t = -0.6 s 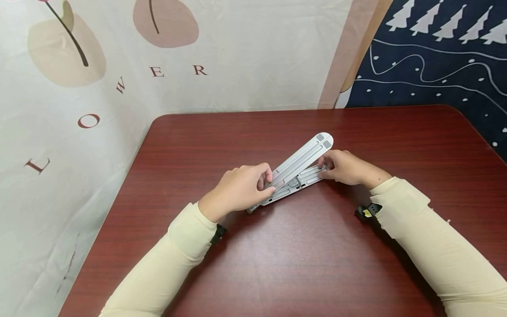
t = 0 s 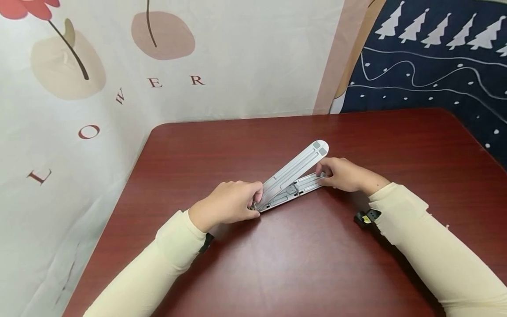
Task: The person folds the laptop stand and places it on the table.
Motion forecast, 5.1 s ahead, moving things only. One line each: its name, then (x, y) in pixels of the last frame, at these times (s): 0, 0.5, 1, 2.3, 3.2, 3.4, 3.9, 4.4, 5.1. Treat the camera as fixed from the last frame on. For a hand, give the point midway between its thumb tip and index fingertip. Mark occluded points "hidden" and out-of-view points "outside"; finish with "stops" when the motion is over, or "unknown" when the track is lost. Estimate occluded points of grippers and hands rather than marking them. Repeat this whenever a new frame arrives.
left hand: (249, 211) (243, 214) (241, 204) (240, 182) (243, 172) (243, 171) (245, 168) (246, 167) (249, 165)
right hand: (312, 180) (315, 184) (317, 188) (318, 208) (314, 213) (314, 215) (316, 208) (312, 211) (303, 212)

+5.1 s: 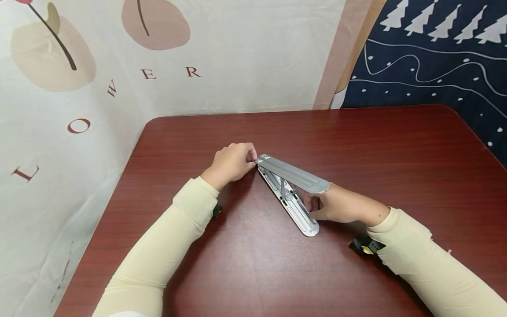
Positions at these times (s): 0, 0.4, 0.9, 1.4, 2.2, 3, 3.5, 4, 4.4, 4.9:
left hand: (247, 162) (249, 162) (253, 160) (257, 158) (264, 157) (267, 157) (264, 160) (266, 174) (269, 182) (271, 190)
right hand: (302, 211) (301, 214) (301, 220) (298, 223) (294, 229) (291, 231) stops

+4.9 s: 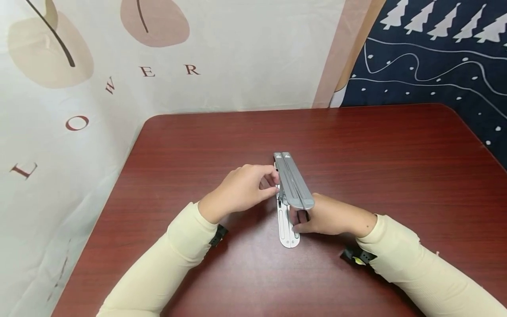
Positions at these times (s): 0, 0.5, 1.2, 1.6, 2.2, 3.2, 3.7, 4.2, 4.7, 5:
right hand: (289, 230) (289, 229) (297, 199) (296, 183) (294, 183) stops

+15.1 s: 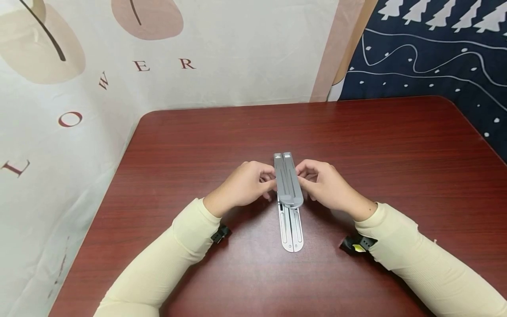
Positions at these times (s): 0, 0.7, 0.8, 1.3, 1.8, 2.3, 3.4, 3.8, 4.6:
silver folding laptop stand: (289, 189) (290, 190) (290, 190) (289, 190) (290, 191) (290, 193) (289, 203) (288, 208) (287, 209)
left hand: (274, 184) (274, 185) (274, 185) (274, 184) (272, 185) (272, 187) (269, 194) stops
right hand: (288, 180) (287, 180) (287, 180) (288, 180) (289, 180) (288, 182) (288, 188) (286, 193) (285, 194)

